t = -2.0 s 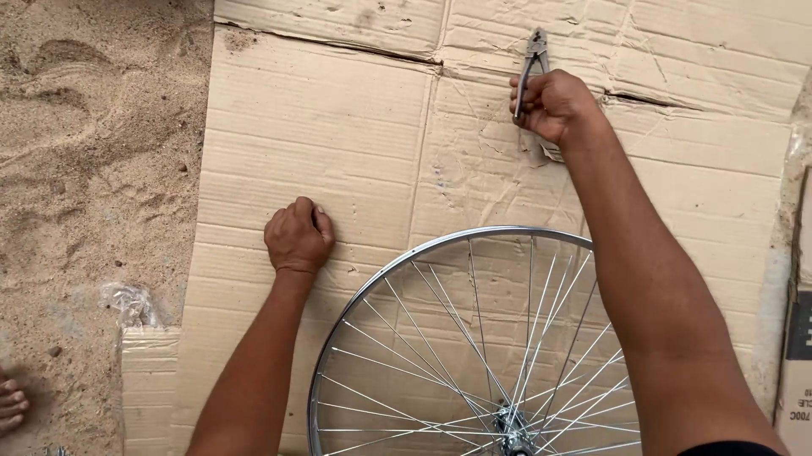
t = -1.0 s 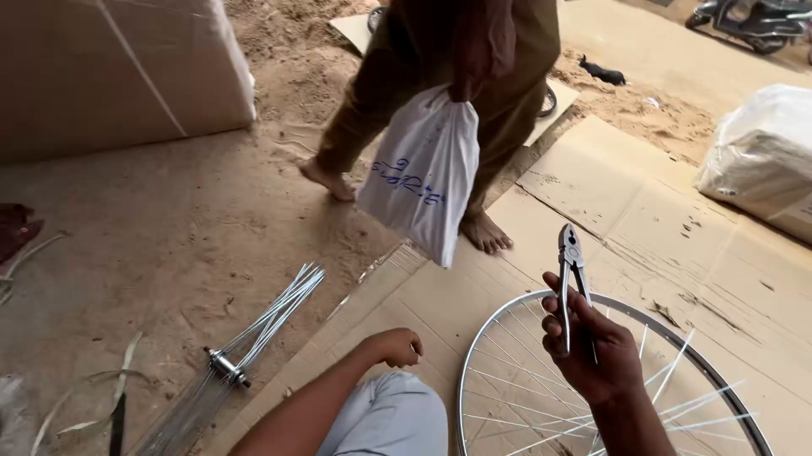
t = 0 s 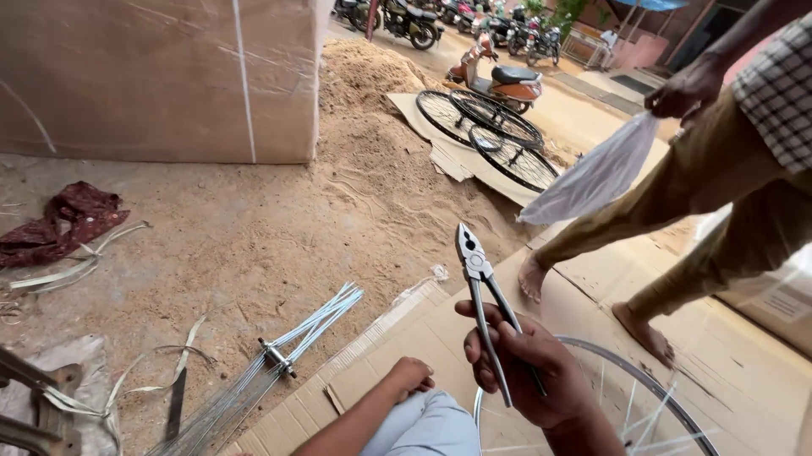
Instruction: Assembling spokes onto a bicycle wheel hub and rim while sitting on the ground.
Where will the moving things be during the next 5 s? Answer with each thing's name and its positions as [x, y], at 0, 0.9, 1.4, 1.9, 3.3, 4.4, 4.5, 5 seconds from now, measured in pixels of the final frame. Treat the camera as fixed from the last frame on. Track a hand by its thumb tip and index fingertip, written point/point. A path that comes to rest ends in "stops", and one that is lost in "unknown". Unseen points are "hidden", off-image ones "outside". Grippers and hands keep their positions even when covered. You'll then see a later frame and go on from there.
steel pliers: [482, 289] outside outside stops
silver spoked bicycle wheel: [603, 418] [603, 418] [603, 418] [551, 444] outside [567, 455] outside outside
left hand: [433, 370]/[435, 374] [386, 376]/[390, 382] unknown
right hand: [511, 325]/[465, 307] outside outside outside outside outside outside outside

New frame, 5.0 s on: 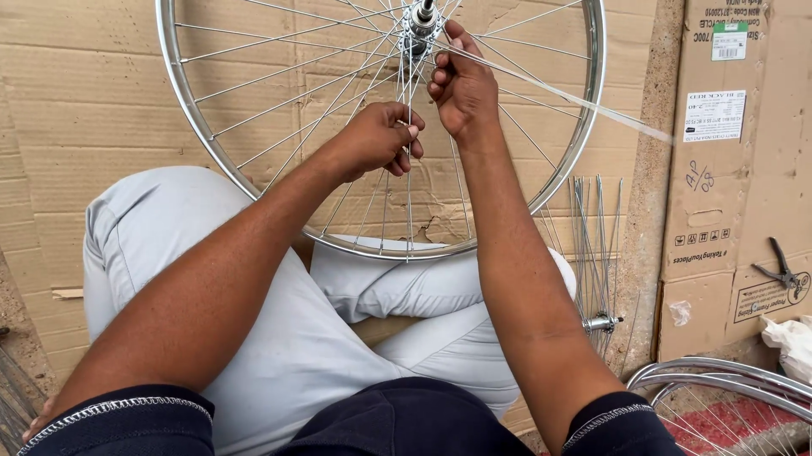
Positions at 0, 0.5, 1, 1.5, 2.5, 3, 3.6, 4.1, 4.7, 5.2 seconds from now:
silver spoked bicycle wheel: [409, 41] [412, 40] [414, 47] [420, 43] [416, 55] [425, 32] [409, 31] [420, 20] [427, 14] [418, 18]
left hand: [416, 126]/[420, 129] [414, 131]/[419, 132] [411, 134]/[415, 135] [412, 136]/[417, 140] [450, 145]/[450, 151] [488, 232]/[488, 230] [481, 209]/[477, 212] [486, 222]/[483, 222] stops
right hand: [453, 43]/[451, 21] [453, 37]/[450, 38] [448, 46]/[449, 41] [460, 36]/[464, 44] [491, 225]/[489, 208] [528, 362]/[538, 356] [580, 208]/[580, 204] outside outside [387, 64]/[410, 57]

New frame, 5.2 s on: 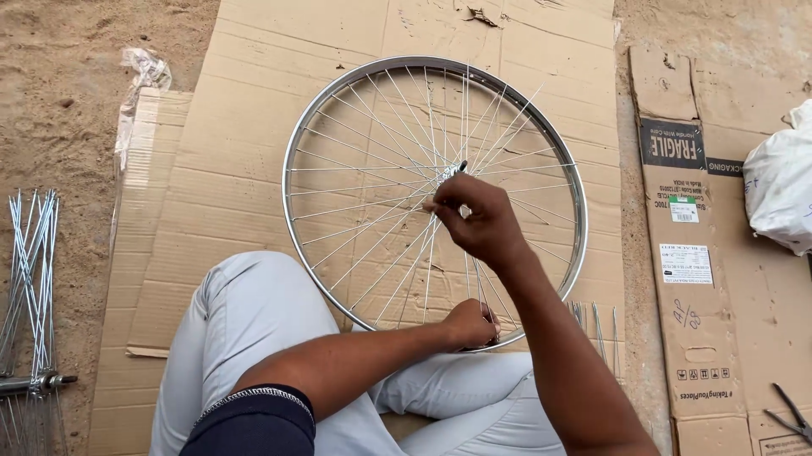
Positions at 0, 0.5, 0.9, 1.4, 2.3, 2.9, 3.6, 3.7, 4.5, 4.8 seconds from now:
silver spoked bicycle wheel: [444, 190] [468, 187] [441, 190] [453, 189] [438, 195] [451, 188] [452, 187] [456, 182] [438, 184] [426, 211]
left hand: [497, 330]/[494, 332] [496, 326]/[494, 327] [495, 323]/[492, 325] [496, 321]/[494, 323] [498, 317]/[496, 316] [498, 320]/[498, 321] [506, 321]/[505, 320] [506, 322]/[506, 321] [500, 321]/[498, 320] [494, 311]/[492, 311]
right hand: [432, 202]/[444, 200] [469, 251]/[463, 244] [448, 264]/[443, 255] [502, 246]/[498, 232] [461, 169]/[448, 158] [570, 123]/[574, 110] [481, 157]/[488, 156] [493, 150]/[500, 151] [566, 304]/[557, 296] outside

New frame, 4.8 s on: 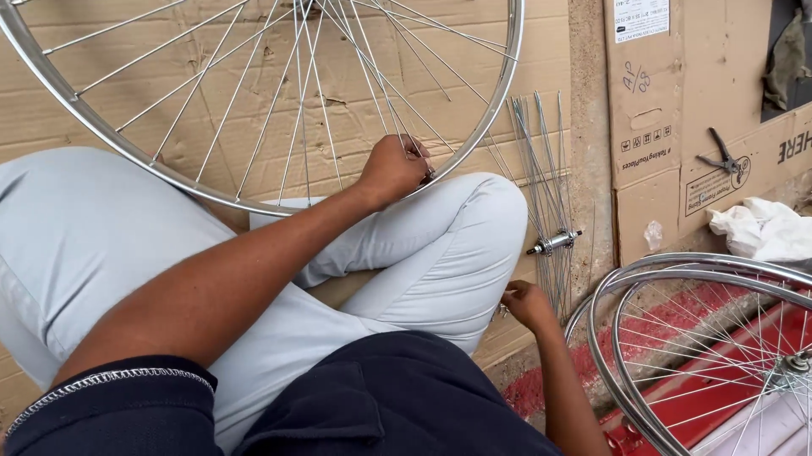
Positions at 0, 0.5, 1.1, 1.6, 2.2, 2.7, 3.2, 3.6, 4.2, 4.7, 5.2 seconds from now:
silver spoked bicycle wheel: [298, 32] [295, 53] [292, 79] [294, 56] outside outside [356, 60] [346, 56] [298, 42] [277, 21] outside
left hand: [427, 162]/[424, 162] [428, 161]/[424, 164] [421, 145]/[418, 149] [413, 133]/[410, 137] [417, 143]/[412, 133] [423, 142]/[408, 121] [435, 131]/[417, 111] [440, 126]/[414, 107] [392, 141]/[385, 139] [418, 121]/[405, 120] [424, 123]/[410, 120]
right hand: [502, 293]/[507, 286] [507, 293]/[509, 292] [452, 192]/[454, 182] [424, 153]/[433, 150] [431, 154]/[442, 151] [451, 171]/[462, 164] [540, 275]/[541, 271] [510, 272]/[512, 269] [549, 207]/[549, 198] [422, 150]/[429, 147] [423, 150]/[432, 145]

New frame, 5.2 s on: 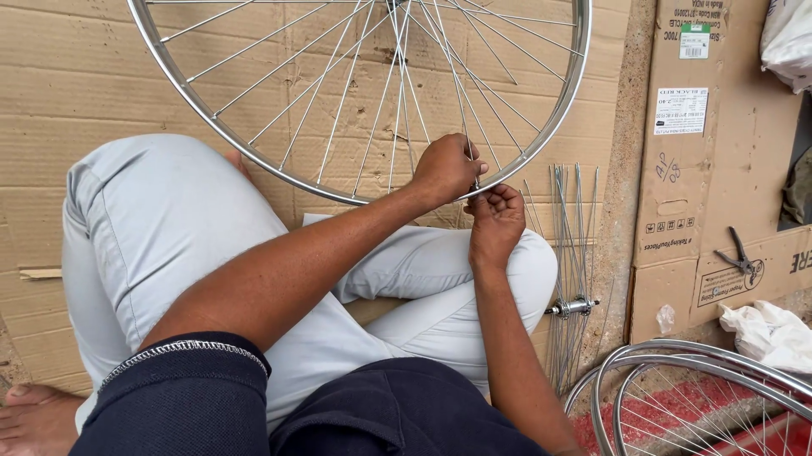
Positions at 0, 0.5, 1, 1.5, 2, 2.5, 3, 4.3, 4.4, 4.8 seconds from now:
silver spoked bicycle wheel: [387, 28] outside outside outside outside [406, 0] [416, 2] outside outside outside
left hand: [485, 166]/[472, 161] [477, 167]/[465, 166] [468, 172]/[447, 175] [449, 192]/[432, 184] [402, 171]/[405, 165] [413, 183]/[399, 186] [422, 80]/[421, 91] [402, 61]/[410, 84] [401, 72]/[408, 89] [401, 84]/[405, 99]
right hand: [479, 191]/[488, 188] [474, 175]/[473, 172] [456, 177]/[457, 172] [451, 204]/[454, 196] [460, 197]/[463, 184] [428, 211]/[435, 208] [463, 92]/[465, 82] [548, 162]/[541, 152] [599, 130]/[587, 115] [481, 16]/outside

